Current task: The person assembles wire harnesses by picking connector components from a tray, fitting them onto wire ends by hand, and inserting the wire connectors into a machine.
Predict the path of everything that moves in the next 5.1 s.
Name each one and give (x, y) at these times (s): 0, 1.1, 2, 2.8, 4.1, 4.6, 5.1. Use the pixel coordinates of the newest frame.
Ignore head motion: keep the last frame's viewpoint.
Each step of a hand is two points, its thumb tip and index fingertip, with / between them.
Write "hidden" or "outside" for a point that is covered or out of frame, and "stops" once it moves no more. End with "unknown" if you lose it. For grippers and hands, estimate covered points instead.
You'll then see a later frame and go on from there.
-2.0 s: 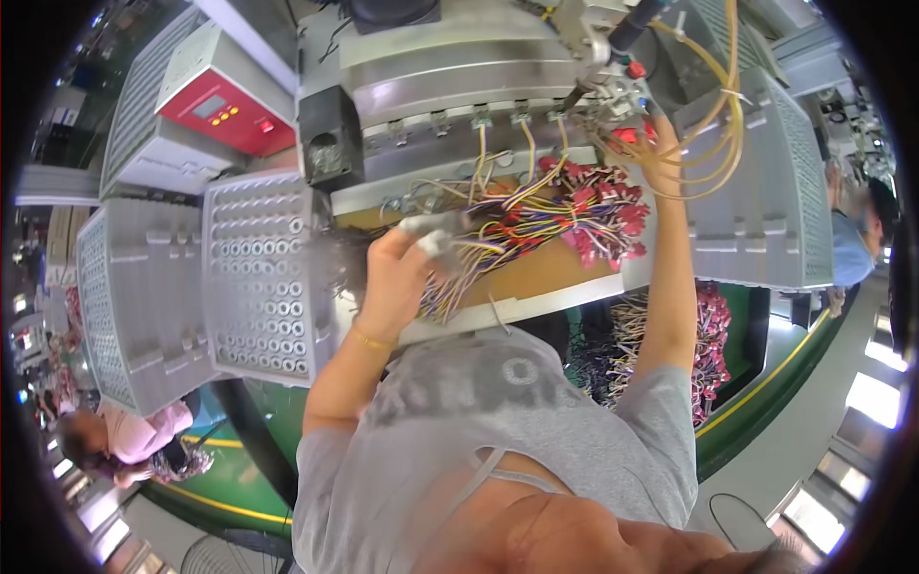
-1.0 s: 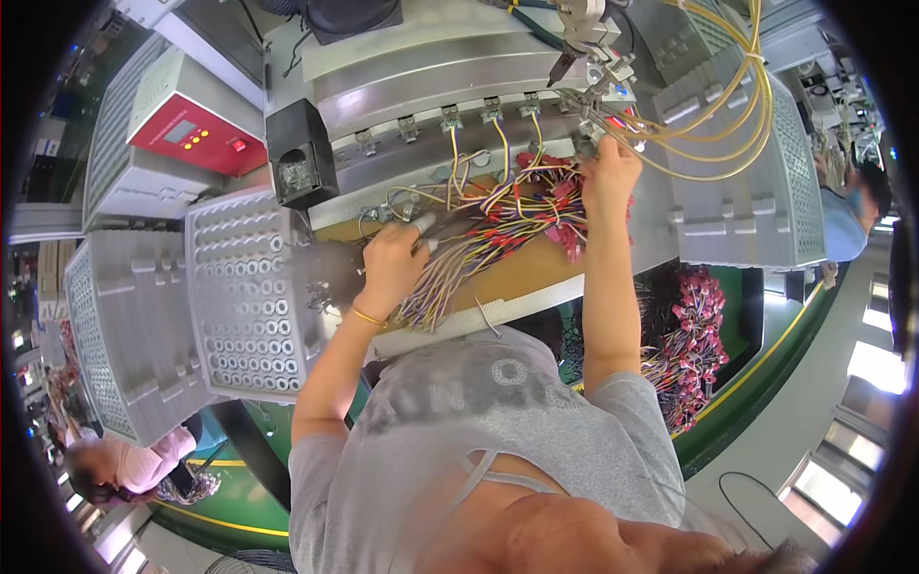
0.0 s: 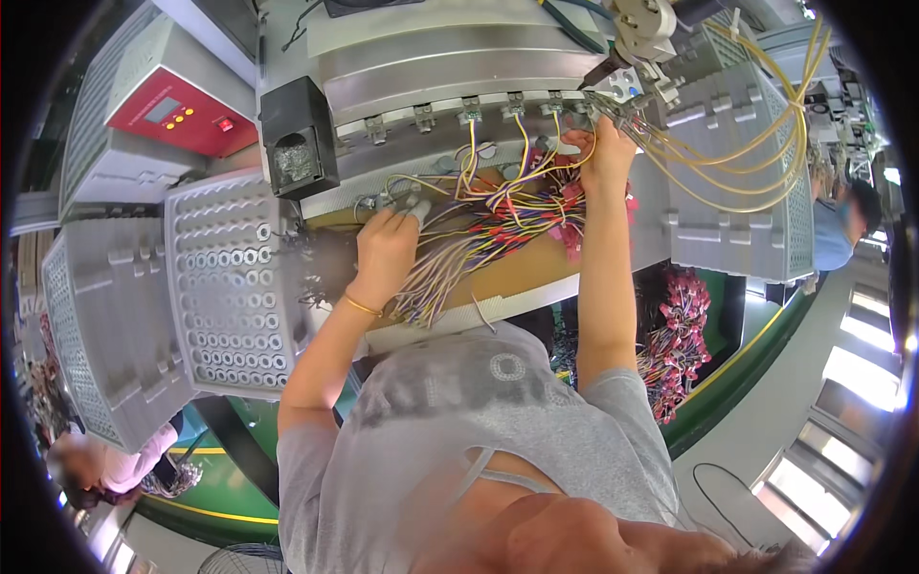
multicolored wire harness: hidden (389, 226) (393, 247) (413, 189) (384, 169) stops
multicolored wire harness: hidden hidden hidden hidden (364, 242) (398, 230) (384, 238)
small metal ring component: hidden (251, 230) (364, 240) (395, 144) (373, 135) stops
small metal ring component: hidden hidden hidden hidden hidden (192, 262) (348, 234)
left hand: (412, 229)/(417, 212) (263, 231)/(249, 224) (373, 247)/(369, 218) (386, 243)/(392, 223) (345, 247)/(349, 229) (200, 256)/(188, 259) (359, 249)/(347, 209)
right hand: (601, 116)/(594, 113) (397, 215)/(405, 215) (394, 236)/(414, 238) (417, 149)/(419, 158) (394, 244)/(402, 235) (422, 225)/(431, 226) (396, 231)/(408, 229)

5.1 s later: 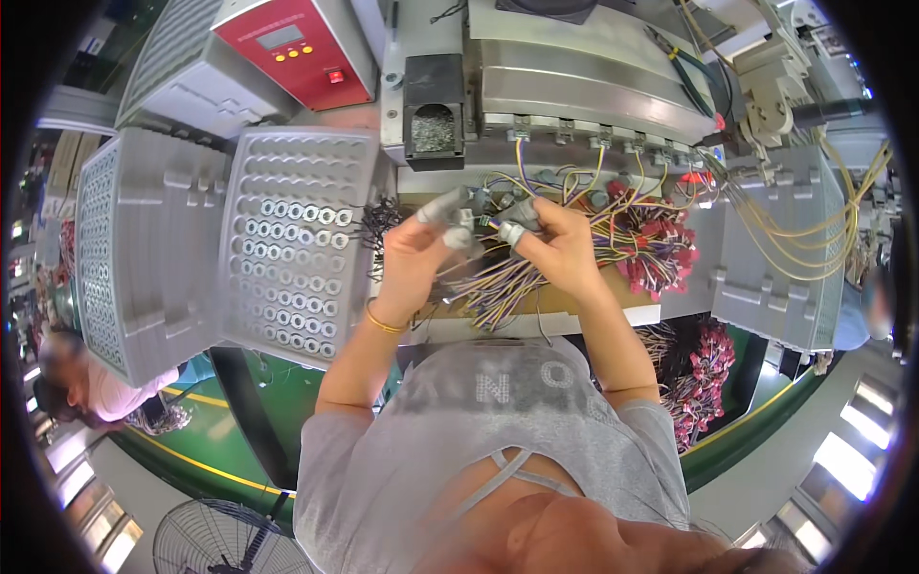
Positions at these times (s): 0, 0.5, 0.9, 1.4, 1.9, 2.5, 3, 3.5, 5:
multicolored wire harness: (505, 232) (522, 242) (519, 247) (562, 191) (565, 171) stops
multicolored wire harness: hidden hidden hidden hidden hidden hidden (532, 236) (547, 244) (546, 258)
small metal ring component: (465, 220) (498, 235) (501, 213) (561, 150) (564, 136) stops
small metal ring component: hidden hidden hidden hidden hidden hidden hidden (268, 209) (535, 222)
left hand: (465, 237)/(460, 195) (495, 251)/(496, 208) (488, 221)/(500, 199) (494, 242)/(507, 231) (492, 236)/(501, 228) (502, 246)/(507, 230) (456, 258)/(473, 238) (270, 210)/(257, 215) (527, 234)/(540, 203)
right hand: (508, 229)/(518, 231) (522, 236)/(532, 238) (510, 227)/(507, 226) (573, 166)/(564, 165) (666, 206)/(670, 197) (681, 173)/(704, 157) (580, 257)/(581, 222) (562, 225)/(556, 210) (536, 230)/(532, 228)

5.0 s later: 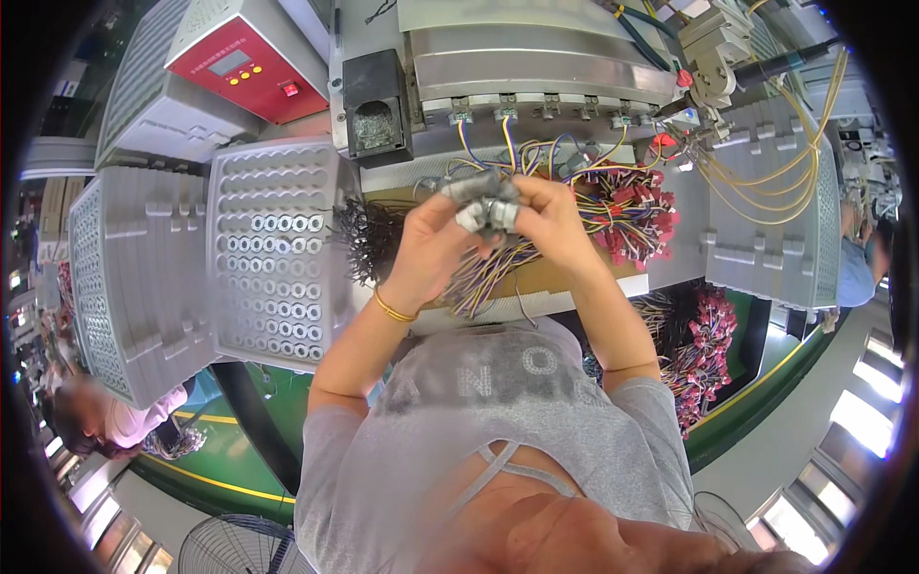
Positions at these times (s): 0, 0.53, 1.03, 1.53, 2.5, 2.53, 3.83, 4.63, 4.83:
multicolored wire harness: (503, 237) (553, 172) (555, 140) stops
multicolored wire harness: hidden (483, 221) (446, 223) (477, 220) (483, 236) (483, 236) (489, 247) (590, 172) (587, 161)
multicolored wire harness: hidden hidden hidden hidden hidden hidden hidden (496, 235) (473, 235)
small metal ring component: (485, 201) (559, 122) (553, 109) stops
small metal ring component: hidden hidden hidden hidden (455, 221) (455, 221) (473, 227) (594, 125) (599, 117)
left hand: (481, 215)/(492, 181) (454, 226)/(465, 211) (422, 235)/(422, 213) (253, 212)/(243, 208) (453, 243)/(451, 199) (453, 243)/(452, 200) (467, 237)/(474, 212) (453, 247)/(458, 231) (424, 247)/(430, 232)
right hand: (492, 210)/(489, 209) (572, 129)/(561, 132) (490, 219)/(483, 194) (474, 221)/(460, 219) (474, 224)/(481, 227) (475, 225)/(482, 227) (489, 237)/(496, 238) (605, 138)/(601, 147) (608, 129)/(596, 136)

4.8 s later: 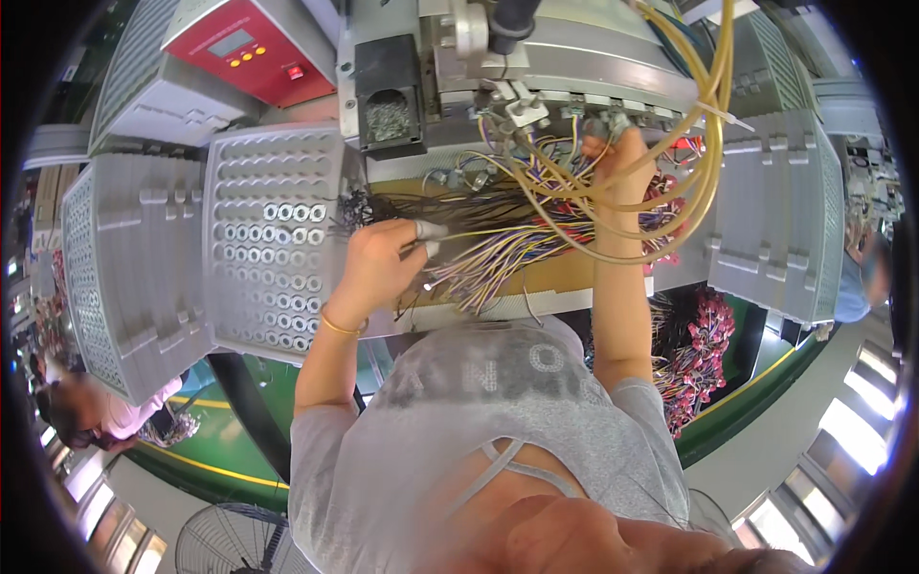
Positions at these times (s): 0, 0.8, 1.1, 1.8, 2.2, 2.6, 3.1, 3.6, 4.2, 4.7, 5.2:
multicolored wire harness: (600, 161) hidden hidden (605, 138) (605, 138) (605, 138) (605, 138) (605, 138) (605, 138) hidden hidden
multicolored wire harness: (481, 232) (468, 229) (466, 212) (474, 235) (485, 239) (597, 195) (628, 174) (629, 168) (630, 159) hidden hidden
multicolored wire harness: hidden hidden hidden hidden hidden hidden hidden hidden (468, 229) (489, 246) (481, 236)
small metal ring component: hidden (272, 212) (262, 216) (447, 226) (468, 222) (559, 171) (641, 131) (640, 135) (641, 129) hidden hidden
left hand: (430, 244)/(437, 228) (270, 215)/(257, 215) (264, 218)/(251, 220) (445, 244)/(441, 201) (457, 233)/(462, 207) (498, 234)/(501, 198) (493, 239)/(499, 217) (496, 268)/(507, 253) (412, 239)/(414, 219) (438, 262)/(441, 255) (276, 215)/(262, 203)
right hand: (623, 129)/(609, 135) (474, 241)/(463, 226) (474, 219)/(470, 206) (467, 229)/(473, 226) (485, 236)/(487, 231) (596, 174)/(593, 178) (652, 145)/(644, 148) (647, 150)/(643, 154) (650, 140)/(639, 137) (511, 239)/(511, 213) (482, 239)/(487, 230)

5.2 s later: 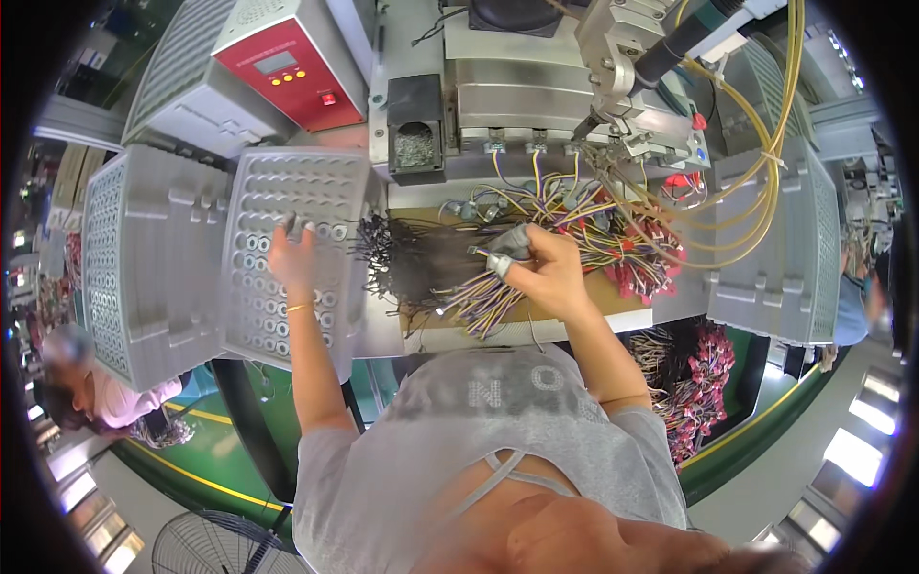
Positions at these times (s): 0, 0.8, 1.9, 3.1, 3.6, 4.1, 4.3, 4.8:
multicolored wire harness: (495, 258) (506, 263) (647, 206) hidden hidden hidden hidden hidden
multicolored wire harness: hidden hidden hidden (499, 252) (442, 241) (450, 240) (462, 248) (475, 268)
small metal ring component: (302, 224) (489, 255) (666, 173) hidden hidden hidden hidden hidden
small metal ring component: hidden hidden hidden hidden (323, 217) (402, 234) (435, 239) (462, 253)
left hand: (302, 228)/(289, 215) (487, 270)/(488, 232) (482, 251)/(486, 230) (445, 264)/(451, 251) (333, 227)/(325, 213) (400, 239)/(396, 210) (442, 254)/(437, 217) (462, 265)/(462, 233)
right hand: (496, 261)/(501, 253) (510, 254)/(521, 257) (675, 186)/(672, 201) (598, 241)/(595, 226) (463, 245)/(463, 240) (463, 238)/(464, 236) (469, 242)/(470, 234) (487, 257)/(497, 255)

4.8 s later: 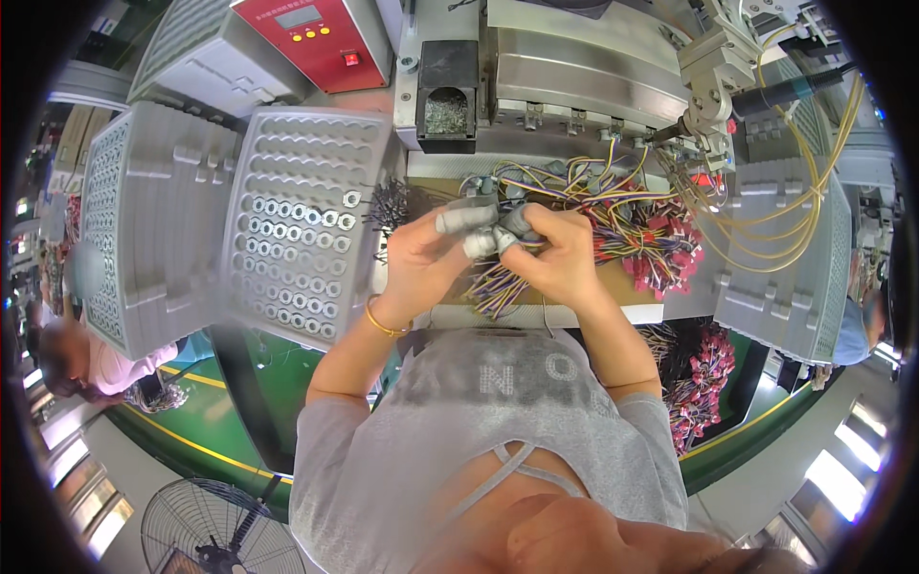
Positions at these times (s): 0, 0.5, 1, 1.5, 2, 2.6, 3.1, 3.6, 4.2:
multicolored wire harness: (503, 247) (527, 203) (537, 174) (531, 156) stops
multicolored wire harness: hidden hidden hidden (508, 231) (513, 221) (487, 226) (500, 228) (502, 240) (520, 244)
small metal ring component: (490, 230) (504, 173) (533, 132) (531, 118) stops
small metal ring component: hidden hidden hidden hidden hidden (354, 181) (471, 217) (490, 225) (500, 236)
left hand: (483, 241)/(487, 207) (490, 207)/(501, 191) (506, 247)/(515, 233) (486, 236)/(495, 224) (352, 201)/(342, 178) (362, 194)/(353, 178) (470, 235)/(470, 192) (477, 233)/(482, 209) (484, 238)/(496, 208)
right hand: (510, 236)/(521, 234) (524, 181)/(521, 183) (541, 139)/(532, 140) (527, 223)/(523, 200) (513, 223)/(519, 218) (499, 229)/(494, 220) (497, 220)/(499, 213) (497, 246)/(516, 238) (515, 242)/(533, 238)

